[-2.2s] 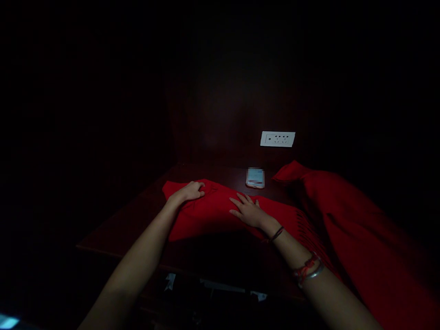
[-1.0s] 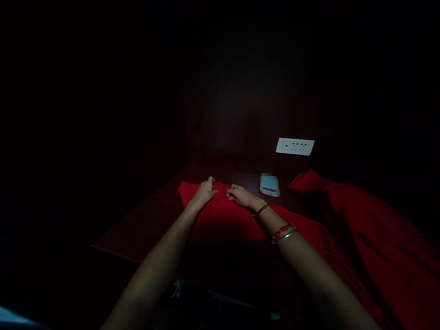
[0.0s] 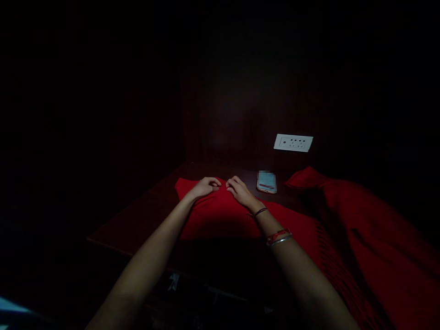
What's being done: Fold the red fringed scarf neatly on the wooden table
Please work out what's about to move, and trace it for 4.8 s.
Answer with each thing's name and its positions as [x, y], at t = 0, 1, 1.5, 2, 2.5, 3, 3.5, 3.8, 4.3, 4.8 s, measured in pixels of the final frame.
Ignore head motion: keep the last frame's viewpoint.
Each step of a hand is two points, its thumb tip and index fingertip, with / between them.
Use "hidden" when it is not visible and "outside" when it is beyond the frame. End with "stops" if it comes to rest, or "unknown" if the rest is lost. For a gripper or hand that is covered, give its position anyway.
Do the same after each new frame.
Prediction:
red fringed scarf: [230, 222] [232, 226] [233, 225] [234, 224] [236, 224] [237, 223] [249, 229] [248, 225] stops
left hand: [217, 188]/[220, 186] [220, 196]/[218, 176] [216, 200]/[213, 176] [223, 193]/[217, 176] [228, 191]/[216, 174] [224, 193]/[225, 177] [264, 210]/[243, 192] [240, 202]/[240, 183] [246, 202]/[238, 192] [237, 195]/[235, 193]
right hand: [228, 188]/[226, 188] [227, 185]/[225, 188] [227, 185]/[226, 187] [229, 185]/[227, 186] [237, 184]/[233, 184] [273, 212]/[269, 217] [264, 199]/[250, 196] [265, 201]/[254, 194] [259, 194]/[249, 195] [252, 199]/[247, 198]

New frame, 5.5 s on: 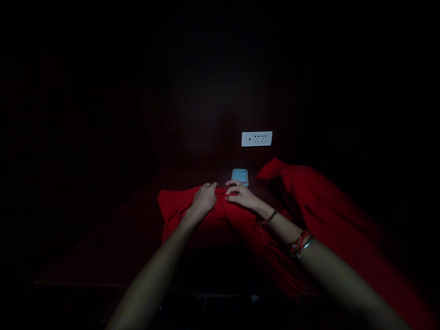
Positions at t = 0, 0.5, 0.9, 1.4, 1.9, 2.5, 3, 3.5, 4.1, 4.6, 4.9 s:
red fringed scarf: [223, 218] [221, 217] [227, 214] [216, 213] [220, 209] [214, 202] [217, 207] [215, 212] [205, 211] [206, 208] [215, 202]
right hand: [226, 198]/[227, 198] [250, 205]/[251, 206] [311, 220]/[313, 223] [239, 216]/[232, 206] unknown

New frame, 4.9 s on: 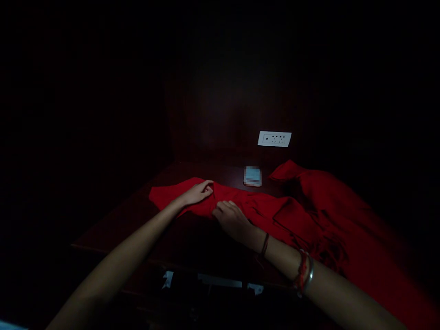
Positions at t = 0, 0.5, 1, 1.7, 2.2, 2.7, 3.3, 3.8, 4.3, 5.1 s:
red fringed scarf: [230, 197] [231, 200] [229, 202] [227, 206] [222, 201] [229, 199] [230, 190] [218, 210] [214, 207] [212, 224]
left hand: [213, 194]/[215, 186] [214, 193]/[212, 179] [210, 193]/[213, 191] [203, 215]/[209, 197] [213, 201]/[206, 189] [220, 194]/[214, 180] [203, 175]/[203, 152] [183, 195]/[181, 179] [164, 189]/[161, 184] [144, 197]/[149, 193]
right hand: [217, 216]/[215, 215] [228, 224]/[223, 226] [238, 210]/[236, 198] [245, 219]/[237, 196] [231, 211]/[228, 195] [230, 216]/[224, 213] [238, 172]/[236, 163] [261, 216]/[250, 199] [249, 219]/[246, 196] [270, 238]/[259, 243]

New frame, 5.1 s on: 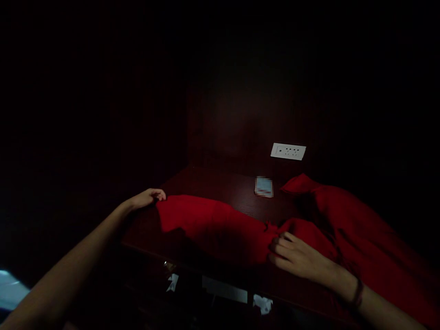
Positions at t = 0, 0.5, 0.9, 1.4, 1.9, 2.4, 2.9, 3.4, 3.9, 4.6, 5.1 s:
red fringed scarf: [223, 229] [230, 218] [223, 213] [225, 216] [221, 209] [236, 205] [228, 211] [234, 213] [236, 216] [230, 210] [230, 208]
left hand: [162, 196]/[166, 193] [194, 206]/[195, 193] [197, 208]/[200, 207] [186, 205]/[187, 215] [197, 200]/[201, 192] [214, 206]/[212, 205] [207, 204]/[206, 199] [212, 195]/[214, 191] [202, 204]/[210, 186] unknown
right hand: [282, 250]/[271, 254] [277, 235]/[261, 231] [236, 231]/[229, 212] [233, 239]/[228, 226] [225, 211]/[225, 202] [222, 219]/[222, 217] [218, 198]/[218, 200] [233, 185]/[232, 189] [222, 191]/[218, 185] [242, 220]/[231, 218] [241, 226]/[227, 225]

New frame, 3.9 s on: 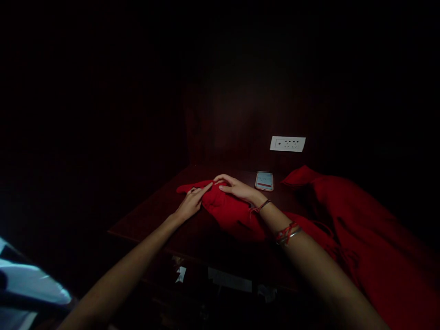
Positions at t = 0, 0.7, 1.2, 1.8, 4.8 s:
red fringed scarf: [235, 211] [229, 205] [228, 203] [238, 208] [241, 208]
right hand: [220, 188]/[216, 181] [240, 214]/[230, 213] [239, 220]/[225, 220] [252, 224]/[246, 222] [282, 220]/[275, 213]

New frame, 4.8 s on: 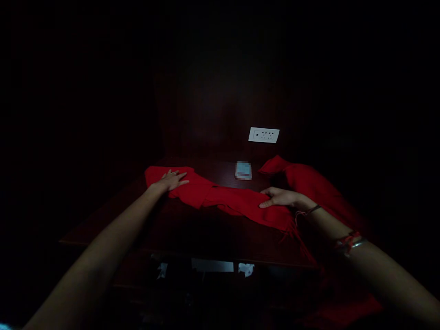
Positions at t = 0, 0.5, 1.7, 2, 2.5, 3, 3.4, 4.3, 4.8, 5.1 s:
red fringed scarf: [223, 198] [228, 200] [211, 222] [221, 214] [236, 207] [232, 217] [231, 216] [228, 217] [219, 215] [218, 215]
left hand: [192, 180]/[189, 172] [215, 203]/[215, 184] [188, 215]/[194, 217] [209, 194]/[214, 196] [213, 195]/[215, 195] [213, 200]/[208, 192] [222, 201]/[217, 200] [211, 216]/[211, 212] [212, 196]/[216, 199] [210, 197]/[215, 197]
right hand: [261, 205]/[255, 200] [277, 199]/[275, 191] [211, 205]/[214, 210] [223, 193]/[224, 195] [241, 190]/[243, 193] [247, 195]/[248, 191] [239, 196]/[241, 192] [251, 212]/[247, 212] [231, 212]/[227, 210] [229, 206]/[229, 199]

